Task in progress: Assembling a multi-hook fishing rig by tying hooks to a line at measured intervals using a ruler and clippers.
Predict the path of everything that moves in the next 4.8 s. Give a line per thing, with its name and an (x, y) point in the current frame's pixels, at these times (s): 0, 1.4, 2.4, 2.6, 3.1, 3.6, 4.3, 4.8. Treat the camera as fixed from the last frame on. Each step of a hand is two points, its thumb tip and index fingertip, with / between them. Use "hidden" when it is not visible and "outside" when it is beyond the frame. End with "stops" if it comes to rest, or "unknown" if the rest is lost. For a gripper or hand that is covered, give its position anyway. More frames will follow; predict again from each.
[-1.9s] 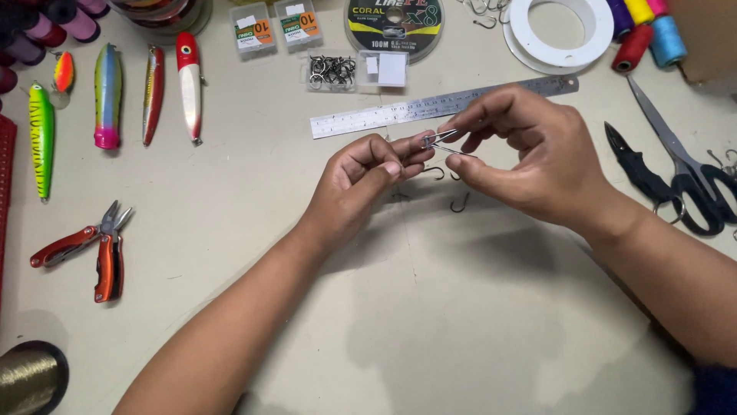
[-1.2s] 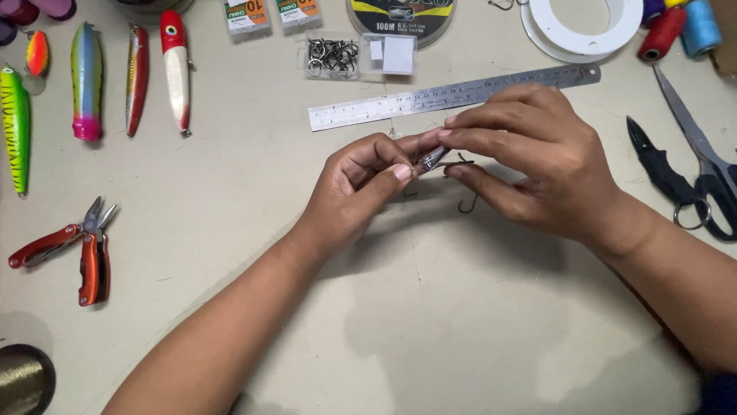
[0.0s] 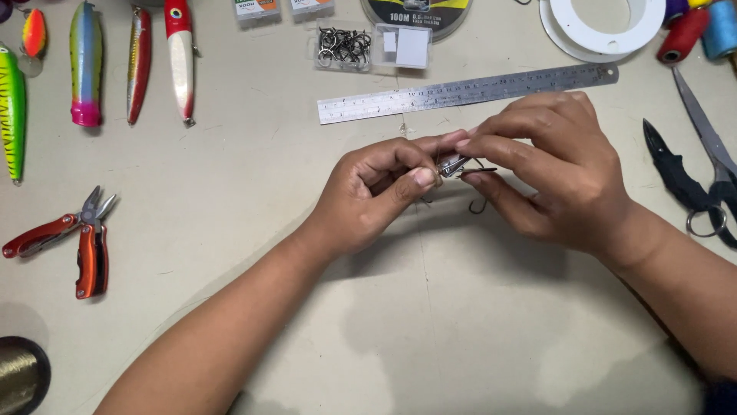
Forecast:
silver nail clippers: (458, 166) (595, 114) (596, 143) stops
fishing line with tied hooks: (449, 191) (464, 183) (471, 286) (476, 304) (654, 326) (545, 246) (549, 236) (549, 235)
left hand: (428, 173)/(435, 186) (419, 164)/(414, 180) (443, 227)/(439, 236) (506, 243)/(499, 238) (540, 316)/(545, 300) (293, 39)/(316, 30) (294, 40)/(311, 48) (317, 37)/(328, 39)
right hand: (464, 168)/(466, 145) (612, 129)/(618, 109) (576, 189)/(585, 183) (709, 160)/(699, 146) outside (466, 110)/(459, 110) (454, 127)/(450, 126) (453, 127)/(447, 125)

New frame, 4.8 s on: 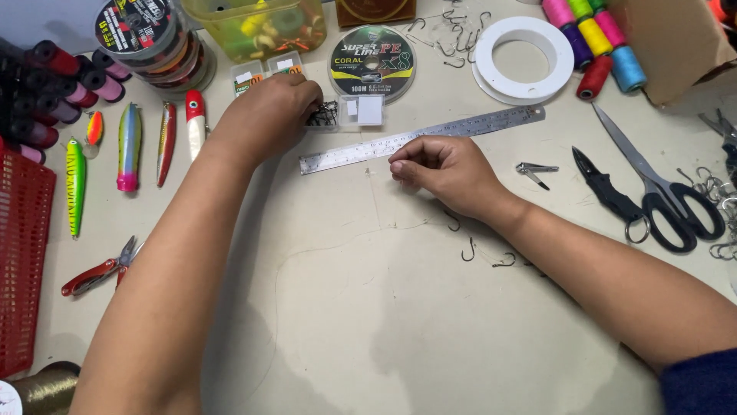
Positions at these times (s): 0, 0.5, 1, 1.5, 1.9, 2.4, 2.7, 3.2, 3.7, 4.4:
fishing line with tied hooks: (484, 247) (484, 248) (482, 247) (482, 248) (481, 248) (479, 248) (474, 248) (469, 248) stops
black fishing hook: hidden hidden (318, 101) (314, 94) (321, 97) (381, 153) (371, 154) (375, 162) (377, 163) (379, 168)
left hand: (292, 110)/(301, 110) (296, 109)/(334, 101) (304, 100)/(312, 103) (306, 94)/(317, 84) (311, 98)/(320, 96) (369, 159)/(380, 153) (369, 164)/(368, 152) (372, 168)/(372, 149) stops
right hand: (395, 166)/(392, 166) (396, 168)/(393, 167) (394, 169)/(391, 167) (394, 169)/(391, 167) (394, 170)/(391, 167) (398, 164)/(393, 160) (398, 173)/(395, 150) (391, 178)/(392, 136) (390, 179)/(391, 138) (388, 179)/(385, 147)

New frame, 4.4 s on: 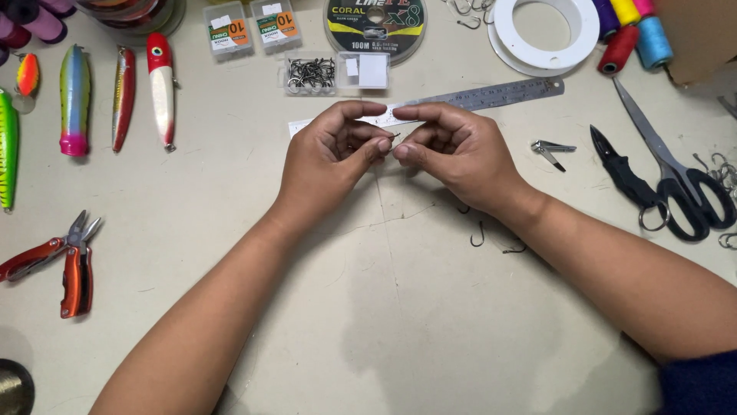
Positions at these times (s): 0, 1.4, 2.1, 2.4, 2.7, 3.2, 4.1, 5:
fishing line with tied hooks: (487, 234) (487, 232) (476, 226) stops
black fishing hook: (390, 138) (398, 142) (400, 150) (390, 137) (395, 143) (397, 156) (393, 155) (391, 145)
left hand: (386, 142)/(381, 110) (384, 145)/(392, 136) (389, 150)/(395, 141) (377, 140)/(382, 134) (380, 144)/(388, 137) (385, 160)/(390, 159) (381, 157)/(386, 156) (383, 150)/(386, 144)
right hand: (401, 151)/(398, 114) (437, 126)/(428, 117) (408, 144)/(408, 114) (416, 143)/(410, 107) (415, 139)/(411, 127) (421, 121)/(417, 112) (402, 144)/(403, 142) (398, 150)/(397, 143)

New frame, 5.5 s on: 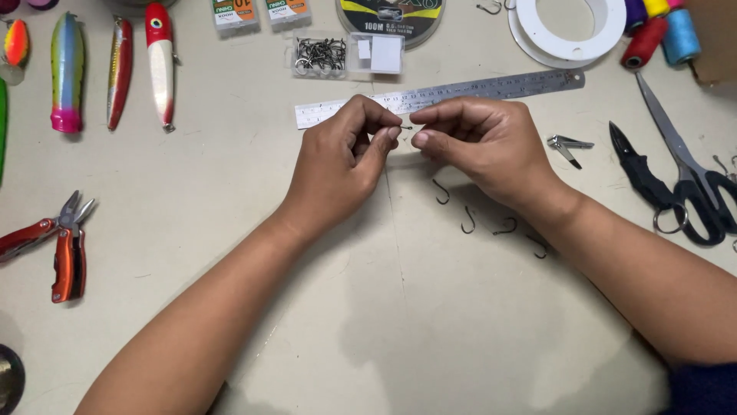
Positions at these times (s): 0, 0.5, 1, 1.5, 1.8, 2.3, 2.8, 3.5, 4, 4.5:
fishing line with tied hooks: (484, 221) (483, 218) (487, 218) (487, 218) (485, 217) (486, 218) (485, 219) (471, 203) stops
black fishing hook: (404, 127) (409, 136) (408, 142) (407, 149) (410, 145) (406, 136) (406, 132) (399, 121) stops
left hand: (393, 133)/(393, 133) (395, 138)/(405, 129) (386, 135)/(442, 124) (399, 151)/(415, 140) (396, 146)/(404, 143) (394, 137)/(395, 139) (395, 137)/(395, 139) (390, 120)/(393, 121) stops
right hand: (417, 138)/(414, 120) (415, 144)/(411, 133) (432, 160)/(427, 162) (411, 154)/(413, 158) (410, 153)/(412, 155) (418, 140)/(408, 119) (425, 123)/(418, 98) (406, 140)/(402, 129) (410, 143)/(407, 137) (416, 125)/(411, 116)

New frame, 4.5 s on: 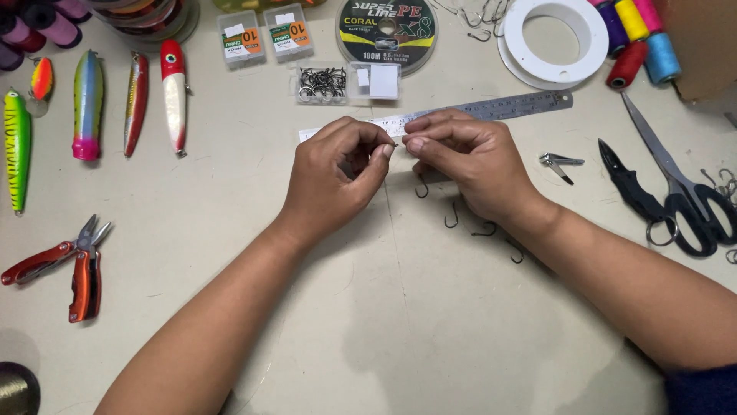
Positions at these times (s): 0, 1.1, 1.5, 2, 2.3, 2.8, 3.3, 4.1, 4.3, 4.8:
fishing line with tied hooks: (465, 219) (457, 206) stops
black fishing hook: (394, 144) (393, 148) (397, 152) (409, 161) (399, 156) (398, 159) (397, 150) (394, 157) (394, 159) (392, 153)
left hand: (386, 146)/(388, 145) (386, 151)/(388, 148) (387, 156)/(393, 150) (401, 155)/(409, 152) (406, 165)/(411, 140) (400, 163)/(404, 150) (386, 149)/(390, 145) (391, 155)/(392, 155) (391, 155)/(392, 155) (383, 152)/(387, 151)
right hand: (412, 147)/(407, 139) (435, 134)/(432, 140) (413, 159)/(413, 134) (418, 163)/(414, 163) (418, 160)/(417, 157) (415, 162)/(414, 158) (425, 145)/(421, 128) (417, 157)/(416, 149) (414, 160)/(417, 154) (429, 155)/(421, 128)

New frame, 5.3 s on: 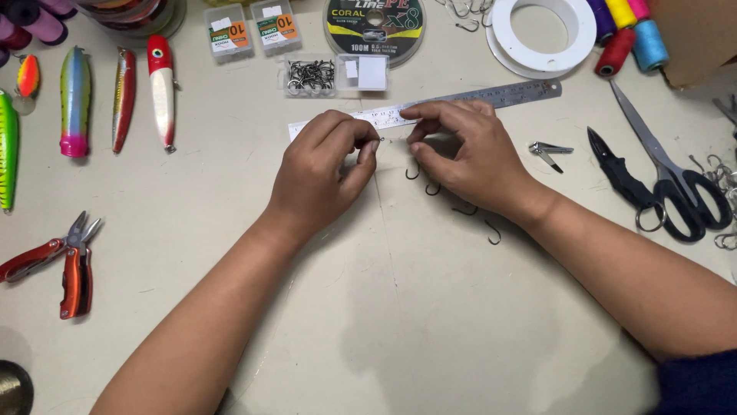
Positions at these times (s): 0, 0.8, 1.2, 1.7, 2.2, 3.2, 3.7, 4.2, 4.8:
fishing line with tied hooks: (448, 197) (448, 197) (450, 203) (448, 203) (442, 206) (455, 216) (446, 205) (443, 205) (439, 203)
black fishing hook: (379, 139) (368, 128) (381, 143) (381, 144) (384, 142) (389, 148) (397, 160) (394, 153) (386, 148)
left hand: (370, 138)/(374, 137) (356, 129)/(359, 127) (372, 142)/(376, 141) (374, 143)/(377, 141) (374, 144)/(377, 140) (378, 150)/(384, 146) (387, 160)/(385, 162) (374, 152)/(381, 156) (371, 147)/(377, 150)
right hand: (413, 145)/(402, 112) (421, 138)/(411, 94) (403, 147)/(393, 138) (404, 140)/(400, 132) (401, 152)/(401, 151) (396, 155)/(396, 159) (400, 147)/(402, 142) (400, 152)/(402, 154) (407, 145)/(394, 130)

